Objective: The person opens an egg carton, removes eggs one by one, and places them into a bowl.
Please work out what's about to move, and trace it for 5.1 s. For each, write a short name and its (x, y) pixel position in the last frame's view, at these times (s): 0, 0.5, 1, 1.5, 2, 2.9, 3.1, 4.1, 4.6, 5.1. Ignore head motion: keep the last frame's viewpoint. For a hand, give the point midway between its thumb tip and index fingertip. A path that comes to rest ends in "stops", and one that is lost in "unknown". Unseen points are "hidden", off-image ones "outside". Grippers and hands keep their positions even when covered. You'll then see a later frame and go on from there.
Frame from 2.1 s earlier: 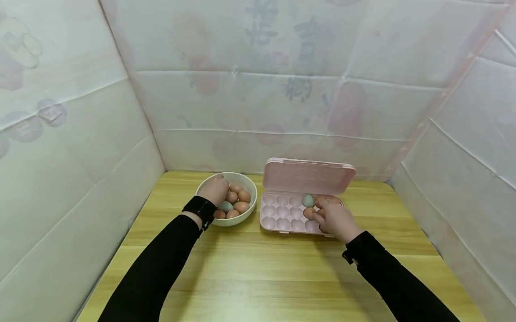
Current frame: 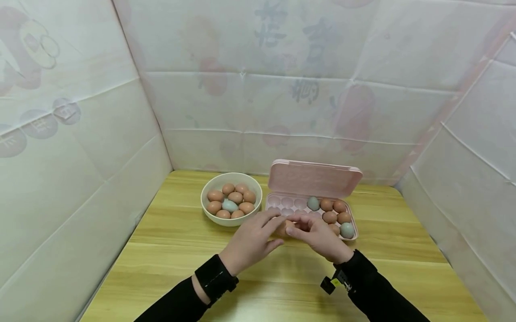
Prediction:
brown egg: (284, 229) (263, 216) (245, 205) (225, 191) (224, 193) (222, 197) stops
left hand: (282, 233) (284, 235) (246, 207) (224, 195) (229, 196) (237, 216) (244, 229) (279, 254) stops
right hand: (283, 227) (278, 231) (289, 235) (299, 233) (300, 232) (314, 223) (316, 217) (310, 208) (310, 207) (307, 203)

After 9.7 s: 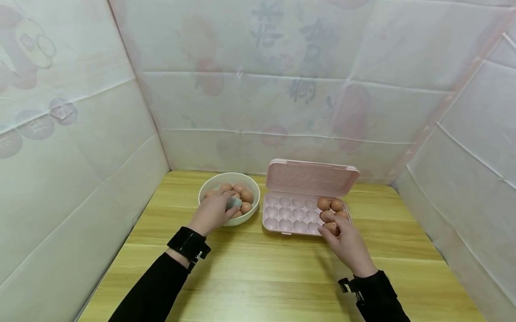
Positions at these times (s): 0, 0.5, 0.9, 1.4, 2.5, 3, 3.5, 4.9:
brown egg: (330, 228) (330, 228) (330, 228) (328, 228) (325, 223) (302, 227) (278, 240) (250, 232)
left hand: (234, 202) (240, 214) (250, 235) (256, 241) (259, 244) (265, 239) (273, 242) (250, 234)
right hand: (320, 226) (329, 225) (328, 227) (325, 227) (325, 220) (306, 223) (280, 237) (279, 245)

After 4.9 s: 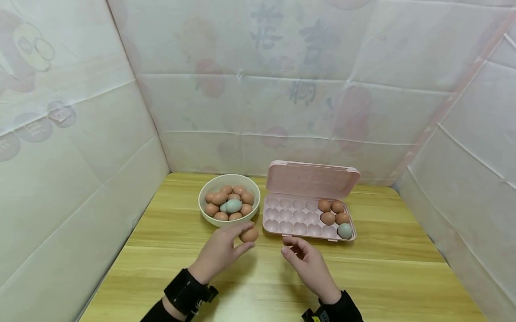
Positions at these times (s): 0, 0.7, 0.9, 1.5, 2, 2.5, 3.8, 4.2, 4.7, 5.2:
brown egg: (249, 234) (215, 204) stops
brown egg: (327, 218) (327, 218) (327, 218) (327, 218) (327, 218) (327, 218) (325, 217) (324, 211) (305, 213) (286, 231)
left hand: (250, 237) (214, 206) (212, 205) (214, 206) (215, 205) (219, 206) (254, 247) (255, 248) (260, 240) (271, 239)
right hand: (279, 247) (299, 240) (306, 239) (313, 235) (329, 223) (331, 218) (325, 218) (322, 211) (309, 214) (290, 230)

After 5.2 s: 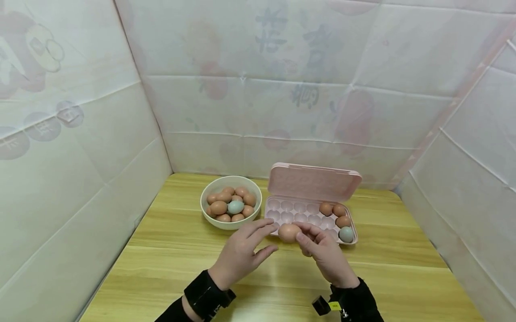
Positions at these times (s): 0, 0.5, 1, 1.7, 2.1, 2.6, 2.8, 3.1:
brown egg: (289, 233) (282, 243) (278, 247) (249, 204) (247, 198) hidden hidden hidden
left hand: (273, 241) (282, 250) (280, 249) (249, 209) (245, 203) unknown
right hand: (292, 232) (280, 240) (276, 243) (287, 245) (301, 241) (318, 227) (325, 219) unknown

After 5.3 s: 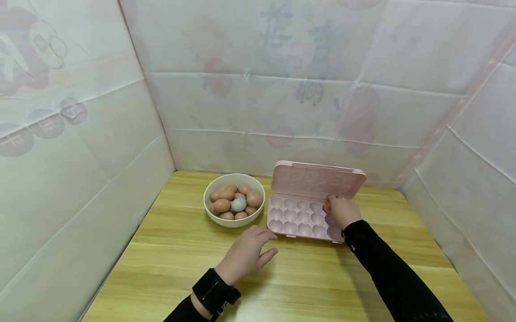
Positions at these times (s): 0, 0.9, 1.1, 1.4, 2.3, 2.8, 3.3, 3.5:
brown egg: (327, 207) (304, 215) (289, 227) (280, 237) (251, 200) (238, 182) hidden hidden
left hand: (273, 248) (272, 234) (273, 234) (276, 239) (260, 223) (239, 183) (244, 189) (244, 193)
right hand: (329, 206) (307, 216) (292, 228) (281, 236) (279, 244) (298, 242) (319, 231) (333, 221)

